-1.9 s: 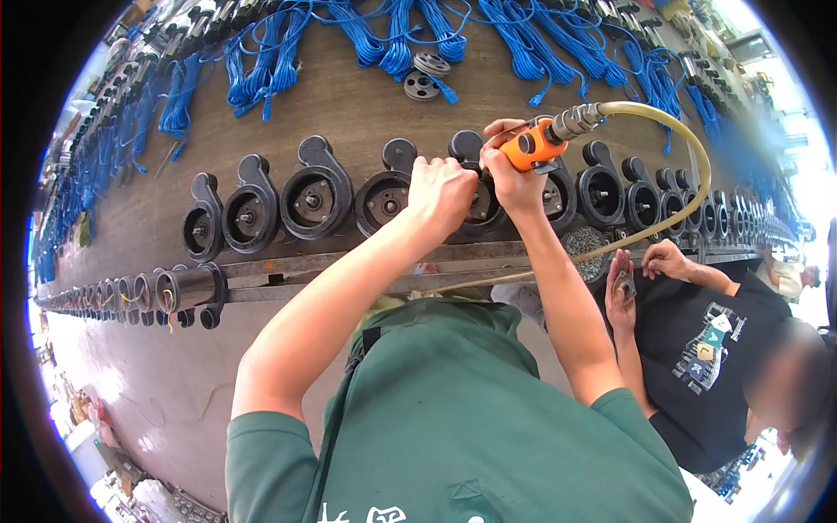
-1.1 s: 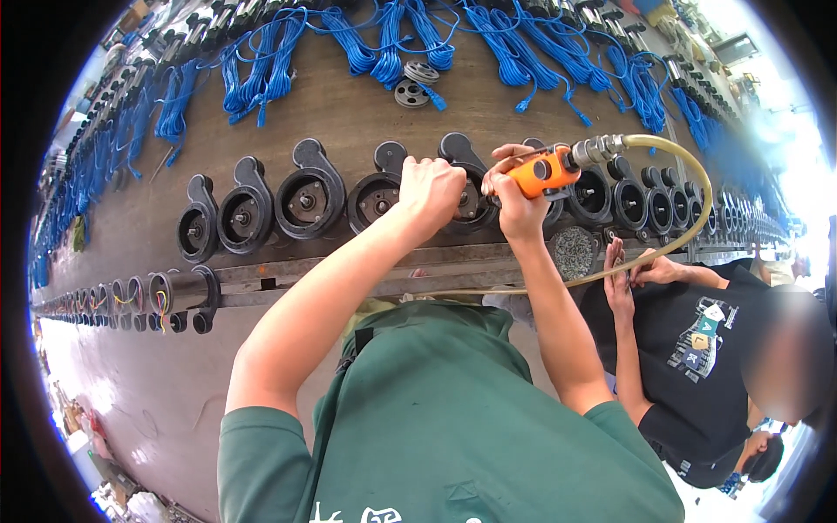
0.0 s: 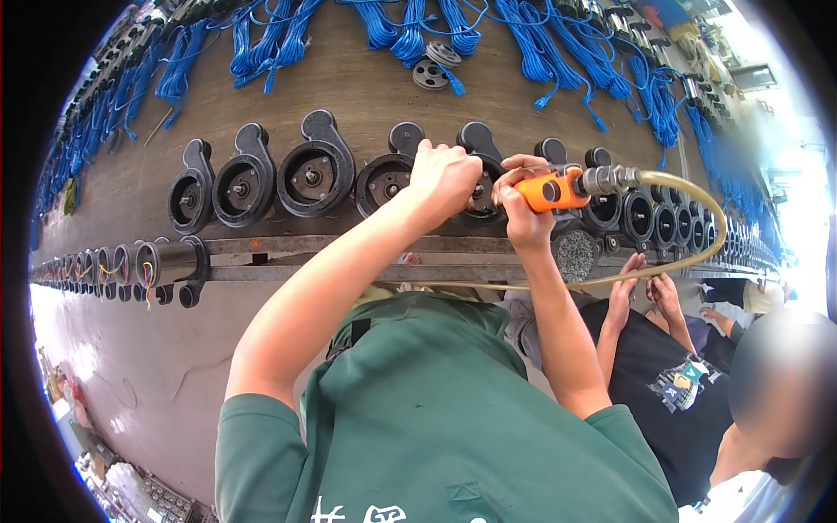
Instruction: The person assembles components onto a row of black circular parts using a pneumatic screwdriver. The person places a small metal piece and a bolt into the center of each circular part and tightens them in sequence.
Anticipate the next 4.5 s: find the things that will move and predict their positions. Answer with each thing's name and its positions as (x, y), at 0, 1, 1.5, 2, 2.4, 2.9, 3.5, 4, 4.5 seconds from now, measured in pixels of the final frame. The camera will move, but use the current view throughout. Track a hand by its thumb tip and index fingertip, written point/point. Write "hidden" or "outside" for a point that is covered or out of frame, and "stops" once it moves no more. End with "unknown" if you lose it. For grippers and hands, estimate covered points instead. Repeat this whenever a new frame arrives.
orange pneumatic screwdriver with air hose: (553, 190) (562, 135) (549, 127) (528, 140) (517, 145) (511, 151) (564, 193) (543, 199) (663, 256)
left hand: (464, 205)/(458, 182) (464, 212)/(447, 144) (462, 215)/(448, 144) (461, 217)/(447, 145) (462, 217)/(447, 145) (462, 216)/(446, 146) (461, 220)/(447, 147) (460, 224)/(450, 151) (538, 210)/(540, 178)
right hand: (501, 186)/(509, 169) (516, 130)/(519, 113) (502, 126)/(510, 113) (477, 144)/(477, 124) (465, 150)/(467, 132) (457, 154)/(462, 139) (518, 180)/(528, 161) (494, 191)/(501, 171) (635, 226)/(642, 212)

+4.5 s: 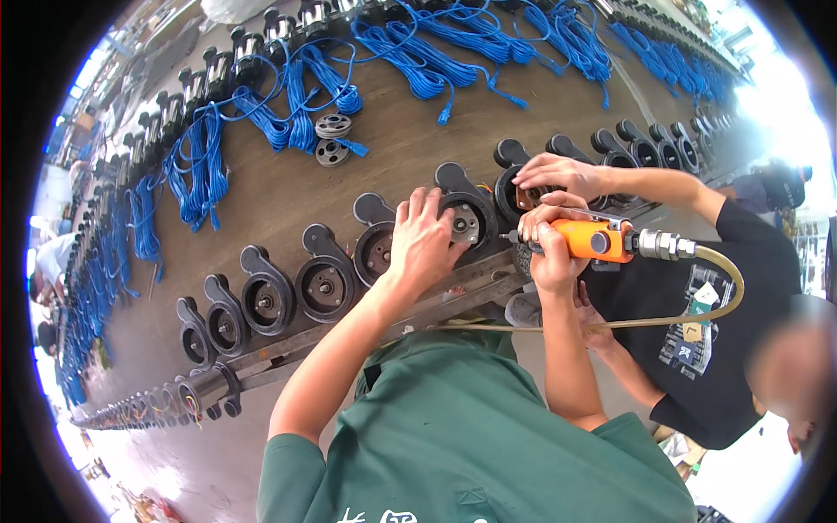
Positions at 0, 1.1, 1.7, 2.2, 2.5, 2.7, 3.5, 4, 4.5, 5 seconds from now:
orange pneumatic screwdriver with air hose: (588, 241) (526, 199) (526, 176) (511, 169) (503, 164) (499, 162) (535, 207) (526, 210) (529, 193) (534, 206)
right hand: (542, 225)/(544, 206) (482, 197)/(485, 187) (483, 177)/(487, 159) (464, 178)/(473, 161) (461, 175)/(464, 163) (459, 174)/(462, 162) (490, 210)/(492, 191) (481, 213)/(484, 192) (487, 199)/(487, 179) (490, 211)/(491, 192)

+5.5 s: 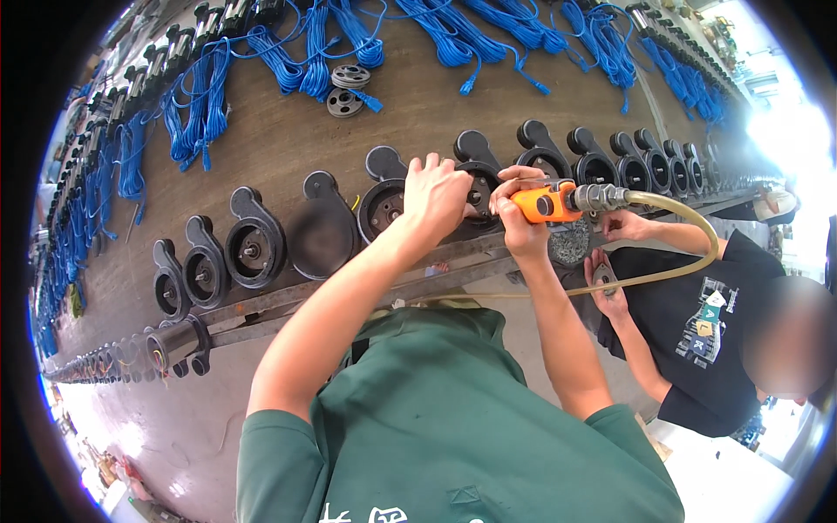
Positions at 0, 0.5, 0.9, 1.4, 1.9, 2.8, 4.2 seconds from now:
orange pneumatic screwdriver with air hose: (547, 204) (537, 181) (522, 174) (516, 177) (511, 174) (568, 210) (591, 198)
left hand: (468, 208)/(463, 183) (477, 226)/(461, 232) (473, 214)/(462, 230) (480, 208)/(462, 221) (474, 215)/(465, 221) (465, 216)/(461, 223) (480, 246)/(474, 246)
right hand: (503, 199)/(507, 179) (488, 179)/(489, 159) (471, 178)/(473, 158) (465, 182)/(468, 167) (459, 184)/(464, 167) (521, 203)/(524, 181) (539, 192)/(543, 165)

